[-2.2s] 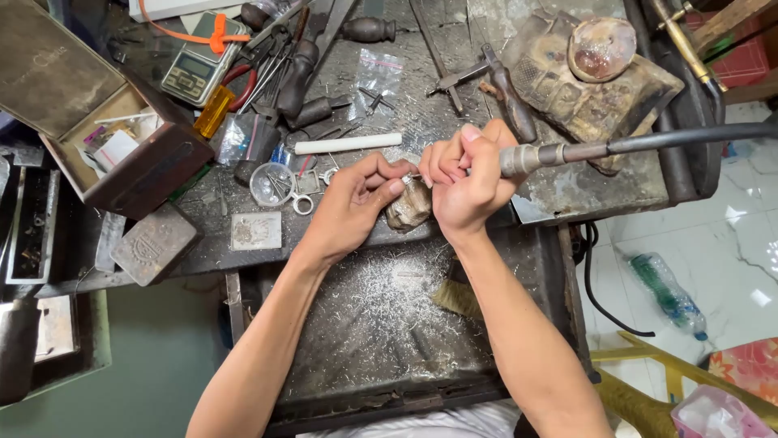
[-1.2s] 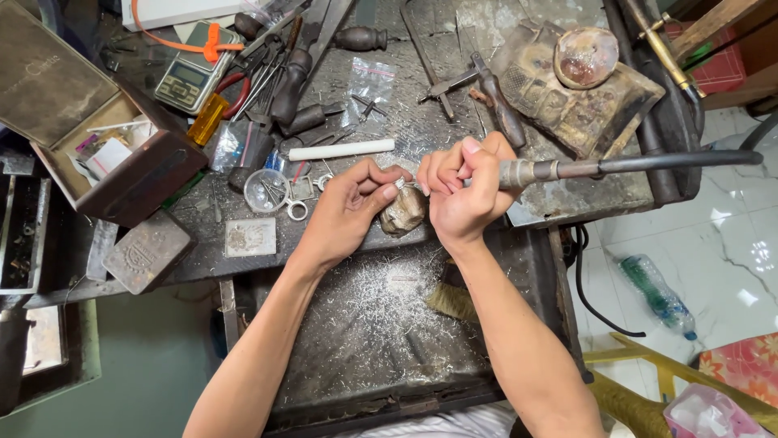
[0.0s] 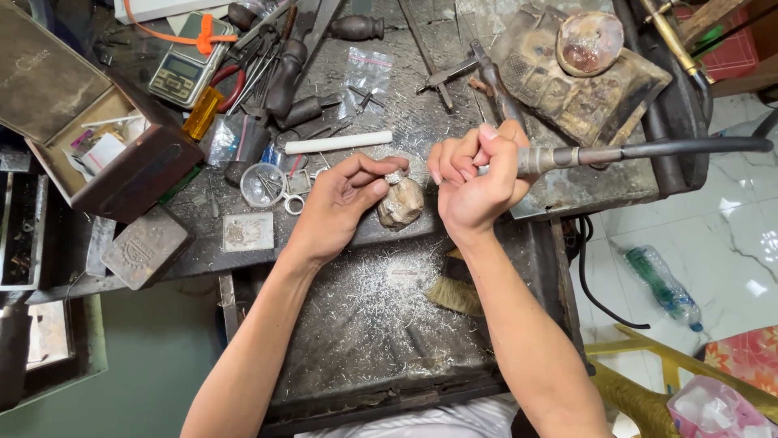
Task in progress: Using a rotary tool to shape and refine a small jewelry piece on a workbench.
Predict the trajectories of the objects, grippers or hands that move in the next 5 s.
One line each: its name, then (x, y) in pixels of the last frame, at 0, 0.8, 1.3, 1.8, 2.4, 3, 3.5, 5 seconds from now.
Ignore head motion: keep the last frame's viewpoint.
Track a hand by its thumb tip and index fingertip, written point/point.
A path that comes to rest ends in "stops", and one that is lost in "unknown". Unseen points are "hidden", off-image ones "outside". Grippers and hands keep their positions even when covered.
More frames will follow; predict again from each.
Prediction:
flex-shaft rotary tool handpiece: (530, 159) (518, 165) (517, 166) (516, 166) (509, 164) (507, 164) (507, 162) (550, 184)
right hand: (482, 129)/(486, 162) (465, 132)/(470, 165) (467, 132)/(473, 166) (464, 132)/(470, 166) (454, 133)/(463, 166) (449, 134)/(459, 166) (450, 133)/(461, 166) (505, 152)/(510, 181)

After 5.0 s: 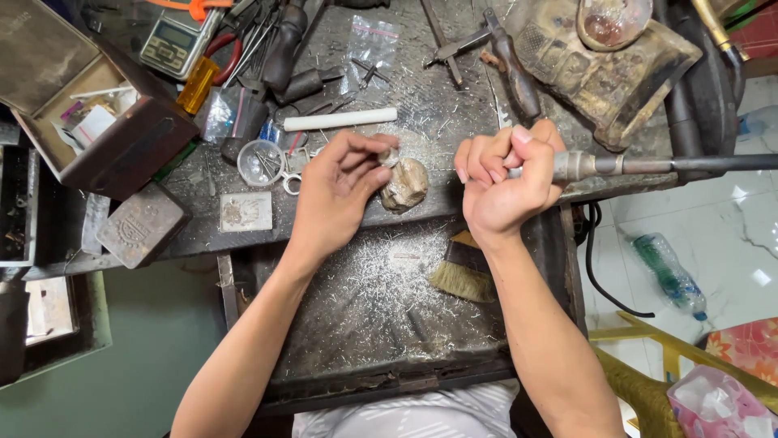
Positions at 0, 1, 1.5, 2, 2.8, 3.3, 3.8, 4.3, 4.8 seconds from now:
flex-shaft rotary tool handpiece: (562, 167) (500, 96) (546, 130) (539, 143) (528, 154) (523, 155) (522, 155) (518, 158) (539, 159)
silver ring: (389, 159) (361, 172) (382, 156) (402, 155) stops
left hand: (390, 174)/(386, 151) (336, 120)/(341, 120) (384, 171)/(385, 132) (398, 159)/(407, 144) (399, 159)/(407, 153) (399, 160)/(407, 154) (399, 158)/(407, 153) (397, 159)/(403, 156) (392, 156)/(405, 146)
right hand: (515, 131)/(519, 163) (464, 51)/(454, 90) (502, 89)/(497, 132) (488, 103)/(490, 141) (469, 117)/(477, 152) (467, 118)/(475, 151) (467, 119)/(475, 151) (461, 121)/(470, 153) (482, 121)/(487, 153)

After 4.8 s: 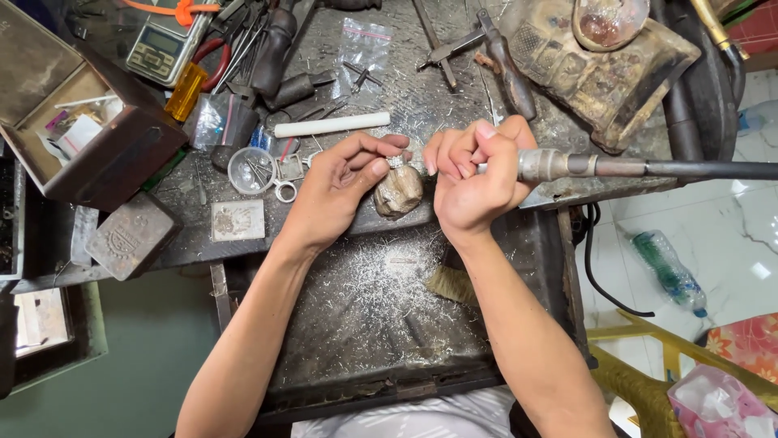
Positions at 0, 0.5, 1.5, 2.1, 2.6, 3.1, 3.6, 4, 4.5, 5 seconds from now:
flex-shaft rotary tool handpiece: (536, 165) (549, 164) (552, 160) (550, 159) (512, 99) (485, 89) (523, 114) (553, 146) (536, 151) (532, 152)
silver ring: (395, 162) (374, 167) hidden (362, 163) (362, 163) (362, 163) (362, 163) (390, 167) (396, 165) (398, 164)
left hand: (386, 163)/(399, 153) (380, 171)/(385, 158) (388, 192)/(386, 192) (388, 209)/(392, 188) (346, 153)/(358, 135) (335, 123)/(340, 128) (365, 172)/(378, 144) (387, 178)/(394, 139) (390, 167)/(400, 152) (394, 167)/(402, 161)
right hand: (477, 126)/(483, 159) (492, 124)/(496, 160) (501, 128)/(504, 160) (498, 129)/(503, 162) (471, 61)/(470, 93) (445, 54)/(440, 87) (483, 67)/(474, 107) (530, 92)/(505, 138) (490, 106)/(490, 146) (484, 109)/(487, 145)

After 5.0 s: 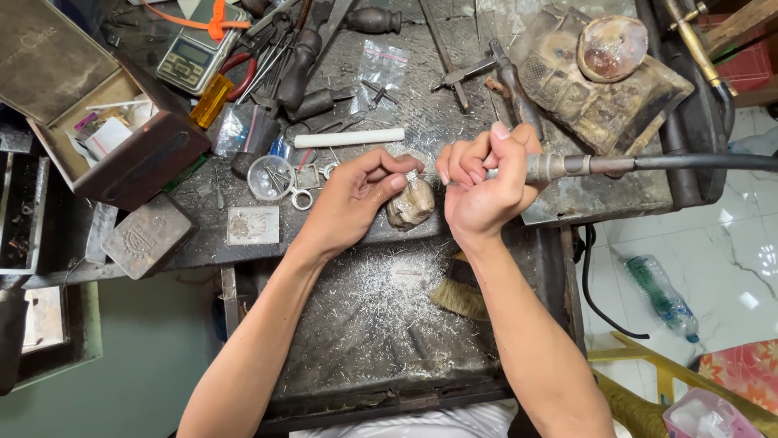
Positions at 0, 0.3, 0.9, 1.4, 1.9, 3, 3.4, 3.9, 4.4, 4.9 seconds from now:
flex-shaft rotary tool handpiece: (541, 168) (536, 168) (533, 169) (532, 171) (542, 171) (529, 177) (531, 174) (573, 201) (571, 204) (542, 211)
silver ring: (412, 175) (411, 175) (412, 177) (413, 176) (411, 175) (411, 177) (411, 176) (387, 184) (367, 207) (367, 207)
left hand: (407, 178)/(415, 172) (408, 179)/(413, 179) (410, 179)/(414, 181) (409, 178)/(411, 181) (406, 178)/(412, 176) (407, 177)/(412, 175) (408, 179)/(413, 177) (390, 195)/(392, 176) (398, 239)/(395, 227) (418, 235)/(423, 233)
right hand: (496, 127)/(499, 160) (486, 129)/(490, 165) (480, 130)/(486, 165) (477, 134)/(486, 169) (490, 131)/(492, 168) (476, 136)/(482, 173) (477, 135)/(483, 169) (523, 161)/(525, 192) (524, 167)/(527, 199) (489, 187)/(498, 217)

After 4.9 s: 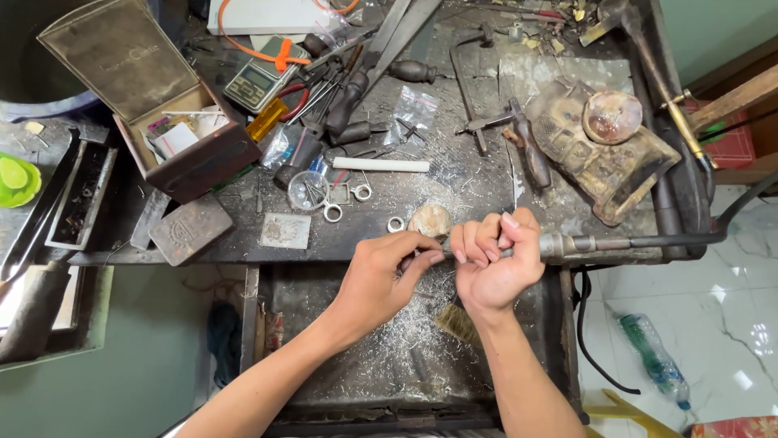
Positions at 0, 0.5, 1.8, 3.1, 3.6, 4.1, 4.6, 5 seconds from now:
flex-shaft rotary tool handpiece: (550, 246) (550, 238) (514, 158) (563, 210) (555, 216) (548, 219) stops
silver ring: (395, 224) (395, 224) (395, 224) (430, 202) (435, 205) stops
left hand: (439, 255)/(443, 253) (458, 251)/(462, 246) (383, 165)/(382, 168) (424, 215)/(426, 197) (427, 208)/(433, 197) (427, 208)/(433, 200) stops
right hand: (504, 220)/(510, 247) (507, 214)/(513, 239) (486, 123)/(479, 152) (538, 165)/(526, 201) (531, 170)/(517, 203) (516, 178)/(512, 206) (513, 177)/(511, 206) (506, 178)/(505, 209)

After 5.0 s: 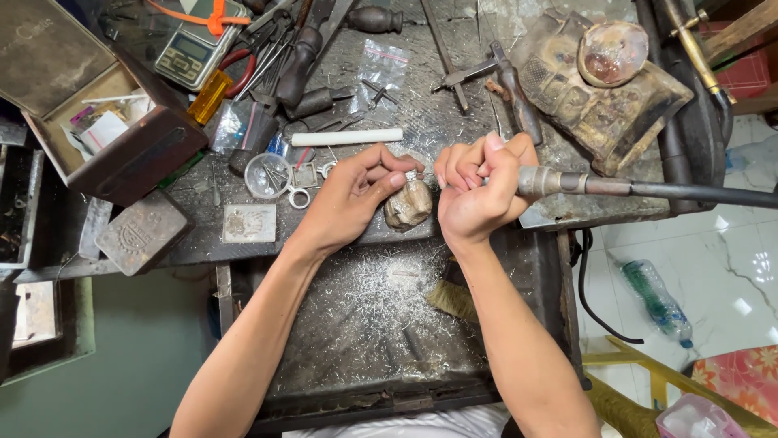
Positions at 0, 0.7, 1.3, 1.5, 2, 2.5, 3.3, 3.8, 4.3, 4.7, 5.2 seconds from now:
flex-shaft rotary tool handpiece: (534, 181) (534, 180) (533, 176) (532, 174) (530, 171) (529, 171) (571, 191) (558, 204) (559, 194) (513, 120) (498, 112)
silver ring: (411, 175) (411, 175) (412, 175) (412, 175) (412, 176) (411, 176) (400, 180) (384, 190) (369, 199) stops
left hand: (405, 176)/(412, 174) (407, 176)/(412, 175) (407, 176)/(412, 177) (406, 175)/(413, 177) (407, 174)/(414, 176) (406, 174)/(411, 174) (398, 190)/(400, 170) (413, 225)/(405, 192) (399, 243)/(393, 242) (355, 155)/(356, 143) (344, 132)/(344, 138)
right hand: (490, 135)/(490, 171) (484, 136)/(489, 172) (482, 133)/(487, 169) (480, 133)/(486, 168) (476, 131)/(484, 167) (477, 131)/(483, 166) (524, 151)/(523, 185) (508, 171)/(512, 201) (515, 163)/(515, 194) (478, 81)/(472, 114) (467, 74)/(459, 107)

